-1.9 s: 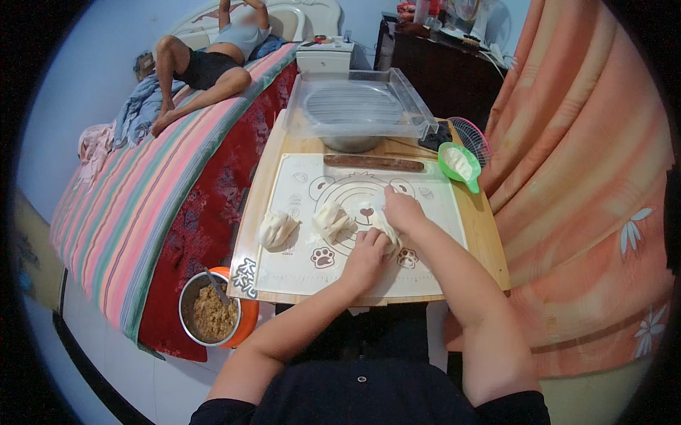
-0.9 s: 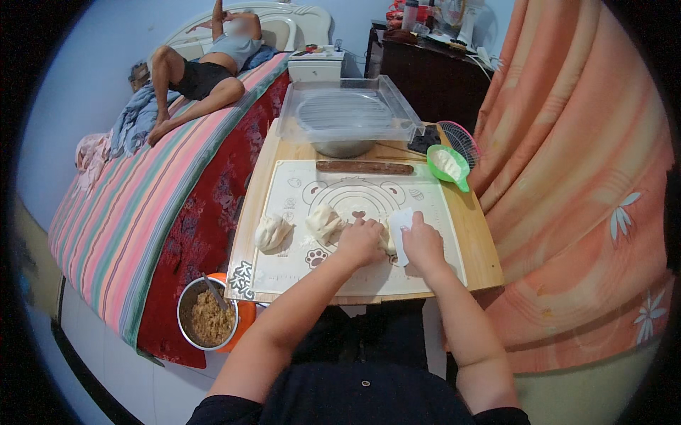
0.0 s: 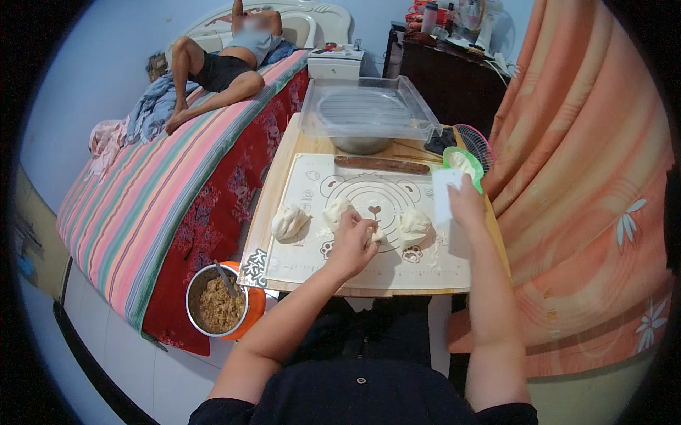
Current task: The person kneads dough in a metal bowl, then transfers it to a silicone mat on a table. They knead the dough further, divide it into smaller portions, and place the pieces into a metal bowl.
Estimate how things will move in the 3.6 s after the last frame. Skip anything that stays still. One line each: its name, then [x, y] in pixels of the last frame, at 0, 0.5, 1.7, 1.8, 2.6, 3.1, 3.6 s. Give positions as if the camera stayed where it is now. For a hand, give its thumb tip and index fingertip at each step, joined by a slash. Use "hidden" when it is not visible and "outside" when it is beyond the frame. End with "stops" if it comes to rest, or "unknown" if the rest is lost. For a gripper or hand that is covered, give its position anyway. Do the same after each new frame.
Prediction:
white plastic dough scraper: [445, 193] [447, 232] stops
dough piece: [337, 214] [337, 214] [337, 214] [337, 214] [337, 214] [351, 223] [338, 189]
dough piece: [370, 234] [373, 237] [375, 241] [371, 244] [372, 249] [367, 258] [367, 258]
left hand: [378, 248]/[374, 226] [381, 253]/[388, 236] [382, 251]/[387, 223] [381, 248]/[383, 225] [391, 246]/[382, 237] [357, 239]/[355, 204] [342, 200]/[344, 188]
right hand: [446, 190]/[456, 183] [454, 227]/[462, 211] [409, 228]/[406, 193] [403, 235]/[401, 208] [376, 216]/[383, 199] [409, 130]/[408, 148] [410, 122]/[403, 130]

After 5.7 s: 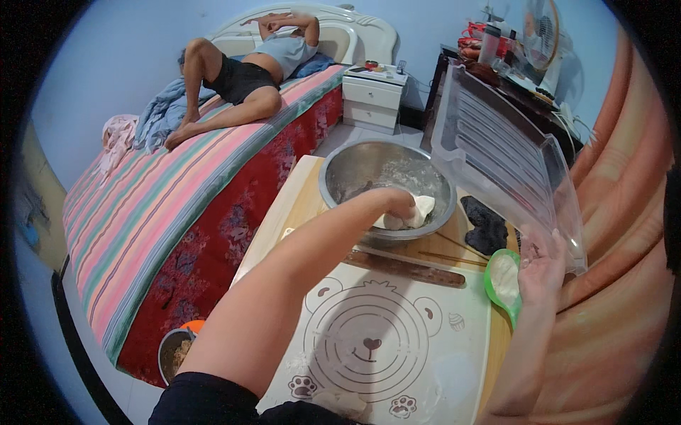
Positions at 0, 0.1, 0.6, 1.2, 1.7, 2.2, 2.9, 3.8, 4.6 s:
clear plastic tray: [508, 166] [511, 170] [507, 183] [523, 198] [527, 192] [514, 201] [504, 223] [595, 222] [588, 218]
large metal mixing bowl: [387, 189] [387, 189] [400, 200] [405, 203] stops
dark gray cloth: [484, 225] [484, 225] [484, 225] [484, 225] [484, 225] [484, 225] hidden [495, 236] [437, 128]
dough piece: [260, 340] [260, 340] [260, 340] [260, 340] [260, 340] [260, 340] [289, 333] [336, 356] [336, 356]
dough piece: [340, 404] [340, 404] [340, 404] [357, 385] [418, 185] [410, 201] stops
dough piece: [419, 208] [430, 226] stops
left hand: [415, 212]/[414, 196] [416, 213]/[414, 205] [400, 263]/[416, 240] [341, 392]/[378, 375] [419, 193]/[419, 171] [376, 232]/[394, 210] [285, 353]/[303, 321] [497, 227]/[500, 220] [485, 71]/[474, 62]
right hand: [556, 231]/[539, 229] [554, 235]/[537, 233] [557, 242]/[539, 238] [568, 258]/[548, 257] [577, 263]/[559, 260] [568, 268]/[550, 265] [563, 289]/[541, 286] [606, 284]/[598, 276] [609, 281]/[595, 273]

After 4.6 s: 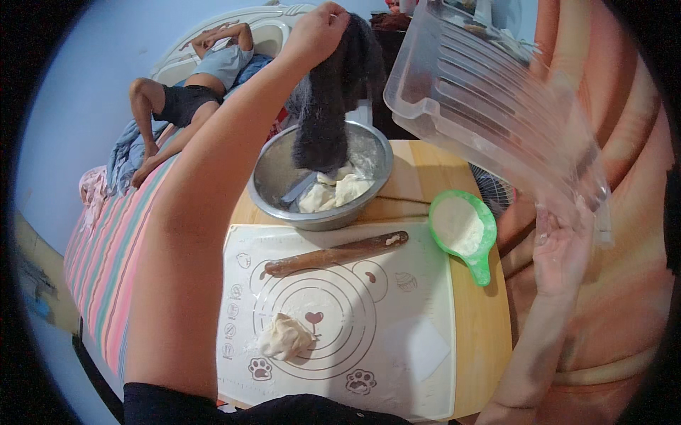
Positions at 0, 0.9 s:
clear plastic tray: [495, 112] [436, 109]
dark gray cloth: [332, 90] [332, 185]
left hand: [349, 15]/[341, 12] [321, 196]/[332, 177]
right hand: [585, 197]/[562, 191] [524, 177]/[507, 183]

